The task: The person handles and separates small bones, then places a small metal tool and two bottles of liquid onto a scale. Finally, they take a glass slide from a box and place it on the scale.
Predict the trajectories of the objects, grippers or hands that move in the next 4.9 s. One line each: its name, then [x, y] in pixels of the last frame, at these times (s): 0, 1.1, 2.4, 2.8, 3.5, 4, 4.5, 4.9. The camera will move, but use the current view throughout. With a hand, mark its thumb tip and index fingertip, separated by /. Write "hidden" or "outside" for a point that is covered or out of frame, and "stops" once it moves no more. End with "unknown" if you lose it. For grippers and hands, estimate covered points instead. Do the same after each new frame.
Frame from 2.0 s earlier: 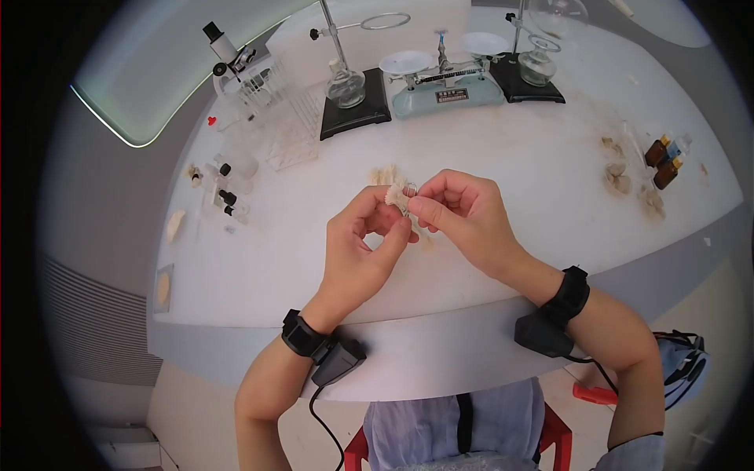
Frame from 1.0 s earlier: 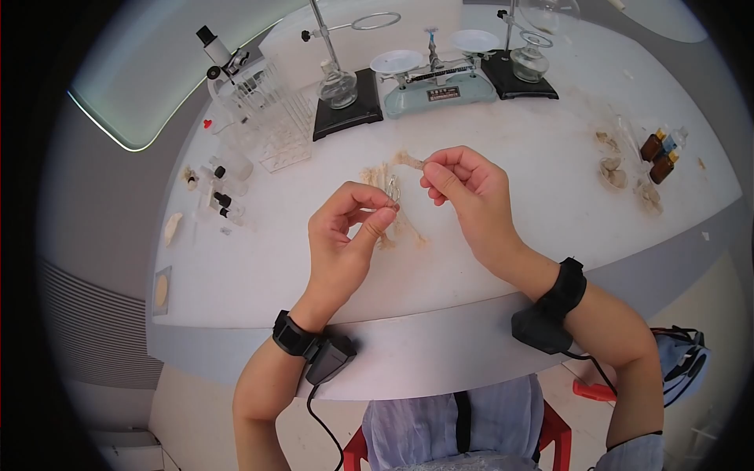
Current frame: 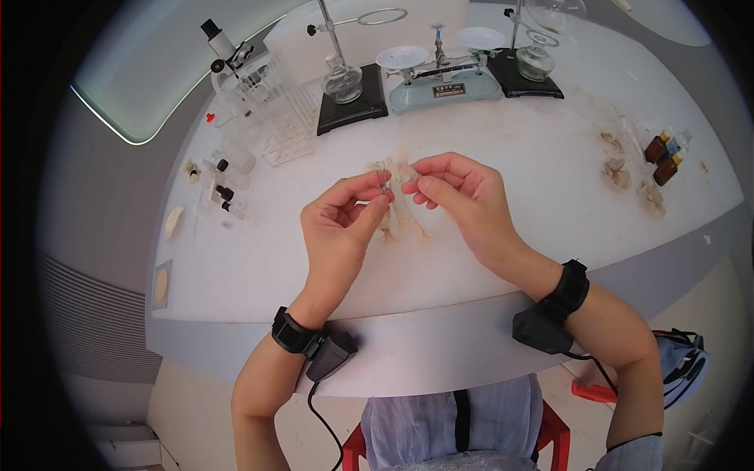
small metal wire clip: [383, 183] [385, 190] [390, 198] [390, 199] [396, 200] [401, 200] [399, 211] [391, 210]
small bone with dark streak: [410, 177] [405, 198] [417, 202] [404, 201] [401, 198] [398, 196] [405, 209] [391, 204]
left hand: [385, 198]/[385, 179] [387, 205]/[385, 196] [395, 214]/[396, 206] [392, 212]/[393, 207] [392, 212]/[395, 208] [395, 204]/[397, 193] [393, 211]/[391, 205] [383, 200]/[381, 196]
right hand: [427, 175]/[418, 173] [409, 202]/[414, 201] [414, 202]/[420, 199] [412, 199]/[411, 199] [414, 199]/[410, 181] [408, 207]/[404, 186] [399, 219]/[401, 210] [400, 212]/[401, 206]

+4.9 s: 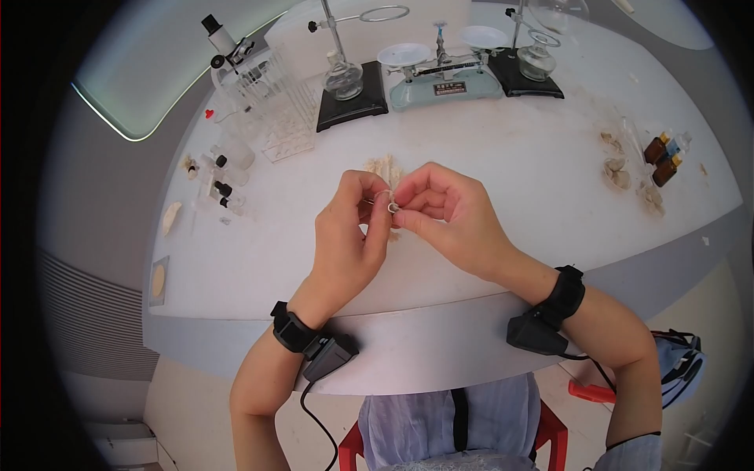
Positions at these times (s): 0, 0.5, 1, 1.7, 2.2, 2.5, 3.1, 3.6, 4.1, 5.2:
small metal wire clip: [392, 206] [395, 194] [399, 194] [396, 204] [403, 196] [400, 197] [363, 167] [360, 173] [355, 174] [371, 178]
small bone with dark streak: [392, 200] [388, 193] [388, 197] [390, 204] [393, 200] [394, 202] [392, 184] [386, 153] [374, 145] [395, 160]
long pale bone: hidden hidden hidden hidden hidden hidden [411, 211] [410, 205] hidden [398, 199]
left hand: [384, 196]/[382, 192] [394, 203]/[400, 189] [397, 202]/[403, 169] [378, 202]/[377, 192] [393, 204]/[395, 187] [392, 199]/[393, 198] [376, 189]/[377, 177] [355, 170]/[363, 168] [348, 167]/[358, 171] [365, 174]/[372, 173]
right hand: [401, 208]/[402, 202] [409, 202]/[406, 195] [405, 210]/[404, 199] [402, 216]/[406, 210] [411, 208]/[414, 203] [409, 208]/[412, 204] [426, 174]/[427, 171] [426, 212]/[432, 208] [423, 181]/[424, 172] [423, 204]/[413, 197]

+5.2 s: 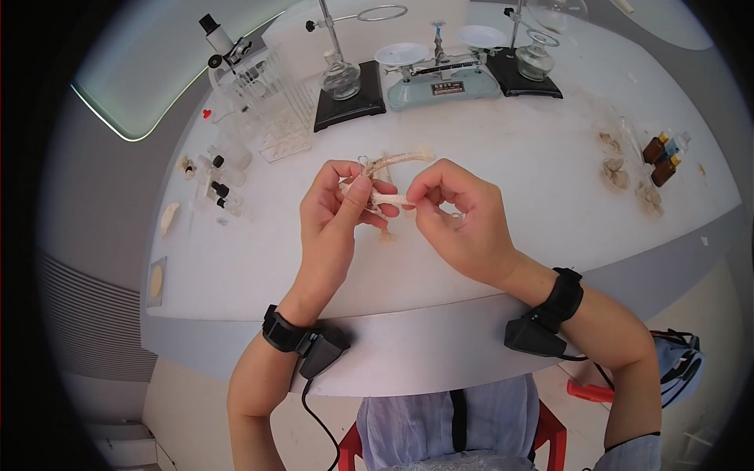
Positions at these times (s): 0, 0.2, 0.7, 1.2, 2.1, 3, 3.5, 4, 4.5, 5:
small metal wire clip: [368, 179] [371, 177] [348, 170] [351, 169] [352, 169] [377, 179] [378, 180] [389, 187] [366, 185] [374, 187]
small bone with dark streak: [391, 160] [396, 162] [363, 159] [369, 158] [362, 150] [390, 160] [388, 161] [402, 172] [389, 182] [389, 181]
long pale bone: [395, 200] [390, 203] [382, 197] [401, 183] [407, 180] [405, 186] [401, 187] [404, 195] [429, 210] [428, 207]
left hand: [362, 174]/[369, 173] [368, 176]/[372, 178] [345, 170]/[346, 172] [342, 170]/[352, 168] [347, 175]/[353, 160] [377, 191]/[377, 175] [378, 194]/[375, 172] [392, 200]/[381, 179] [381, 194]/[371, 178] [380, 197]/[372, 183]
right hand: [419, 205]/[410, 197] [420, 200]/[405, 193] [402, 204]/[400, 193] [433, 168]/[424, 161] [433, 151]/[416, 154] [408, 195]/[415, 189] [408, 189]/[406, 185] [408, 194]/[409, 195] [400, 208]/[399, 203] [403, 203]/[401, 199]

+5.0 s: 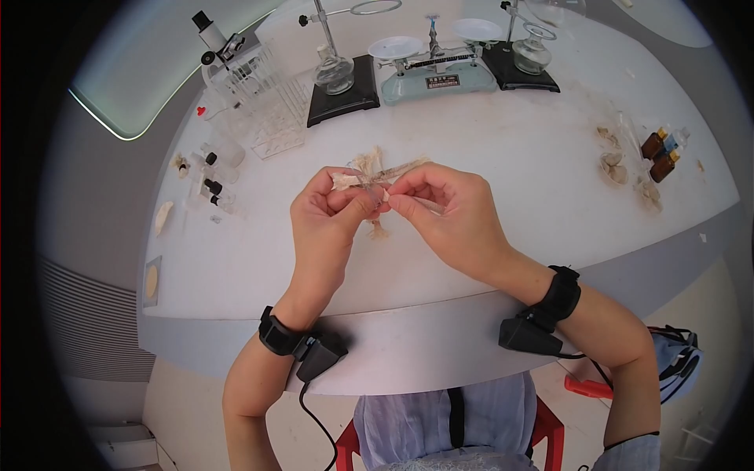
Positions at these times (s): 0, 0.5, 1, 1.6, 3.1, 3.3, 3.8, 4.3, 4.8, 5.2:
small metal wire clip: [366, 183] [376, 179] [385, 177] [387, 180] [383, 183] [389, 189] [397, 184] stops
small bone with dark streak: [382, 175] [379, 166] [385, 173] [384, 173] [377, 173] [387, 178] [390, 183] [388, 182] [394, 183] [388, 189]
long pale bone: [422, 203] [422, 202] [423, 201] [422, 207] [391, 201] [398, 204] [398, 212] [407, 214] [399, 214] [386, 214]
left hand: [372, 192]/[365, 178] [369, 185]/[367, 172] [376, 195]/[371, 173] [380, 197]/[370, 178] [375, 197]/[364, 184] [383, 198]/[374, 186] [381, 203]/[379, 187] [388, 196]/[385, 181] [380, 193]/[386, 179] [386, 198]/[389, 191]
right hand: [395, 199]/[394, 194] [397, 199]/[398, 195] [397, 198]/[398, 193] [397, 204]/[402, 204] [394, 198]/[392, 194] [402, 190]/[405, 184] [393, 193]/[395, 190] [398, 189]/[402, 202] stops

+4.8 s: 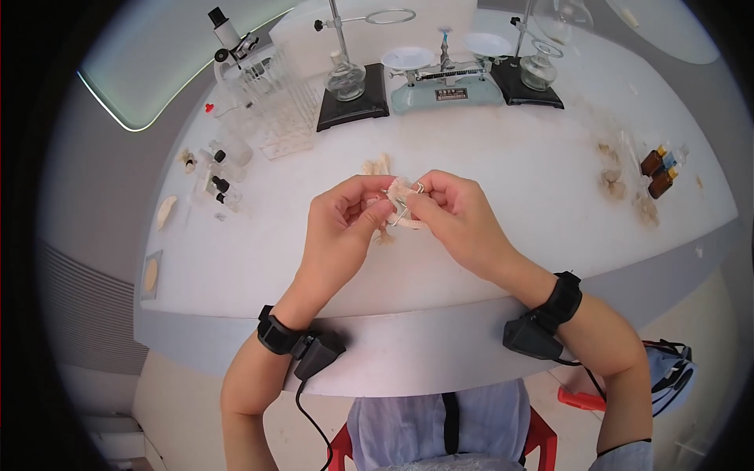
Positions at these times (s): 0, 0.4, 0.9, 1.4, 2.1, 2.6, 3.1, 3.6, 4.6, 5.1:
small metal wire clip: [408, 198] [407, 197] [391, 197] [394, 195] [351, 175] [309, 157] [381, 185] [386, 183] [331, 164] [339, 167]
small bone with dark streak: [403, 191] [396, 197] [394, 188] [392, 187] [384, 177] [339, 149] [394, 200] [394, 192] [403, 169] [403, 169]
long pale bone: [406, 221] [394, 221] [391, 215] [381, 208] [391, 206] [347, 173] [401, 223] [397, 221] [363, 174] [368, 180]
left hand: [389, 200]/[395, 187] [396, 205]/[398, 198] [379, 193]/[382, 192] [368, 182]/[376, 174] [350, 173]/[358, 175] [307, 152]/[318, 150] [379, 195]/[380, 195] [375, 188]/[380, 185] [329, 159]/[340, 158] [337, 162]/[347, 162]
right hand: [410, 194]/[413, 209] [402, 204]/[409, 213] [397, 204]/[400, 211] [393, 218]/[397, 220] [421, 177]/[416, 166] [406, 226]/[401, 211] [401, 209]/[403, 181] [415, 191]/[412, 193] [393, 242]/[387, 215] [405, 214]/[406, 212]

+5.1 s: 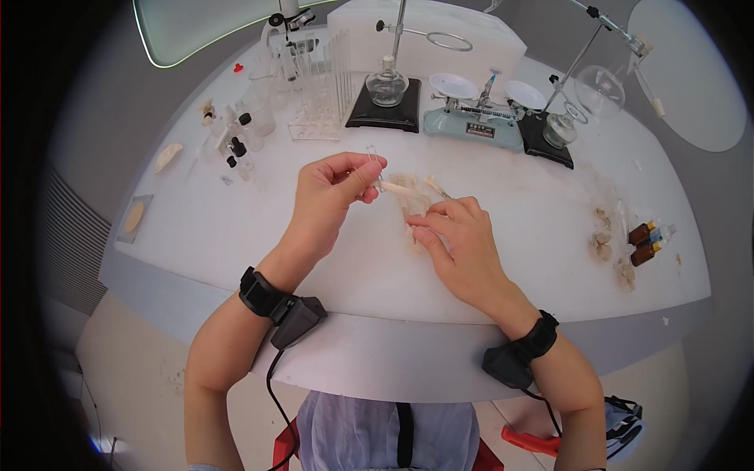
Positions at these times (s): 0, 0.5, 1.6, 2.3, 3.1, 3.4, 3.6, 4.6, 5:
small metal wire clip: [376, 168] [384, 173] [407, 200] [407, 201] [407, 202] [413, 204] [415, 211] [416, 211] [421, 216]
long pale bone: [399, 190] [407, 199] [416, 248] [420, 251] stops
curved pale bone: [409, 215] [420, 219] [436, 205] [443, 217] [442, 222] [447, 220] [443, 222] [451, 230] [458, 226]
left hand: [377, 164]/[383, 166] [386, 172]/[390, 174] [413, 211]/[413, 210] [419, 225]/[420, 216] [410, 216]/[405, 215] [420, 217]/[416, 215] [423, 225]/[418, 225] [418, 212]/[420, 216] [420, 218]/[425, 218]
right hand: [424, 229]/[423, 228] [435, 232]/[444, 230] [441, 208]/[438, 195] [441, 214]/[449, 214] [436, 212]/[438, 208] [444, 208]/[444, 208] [438, 215]/[438, 214] [427, 223]/[427, 215] [434, 219]/[435, 216]

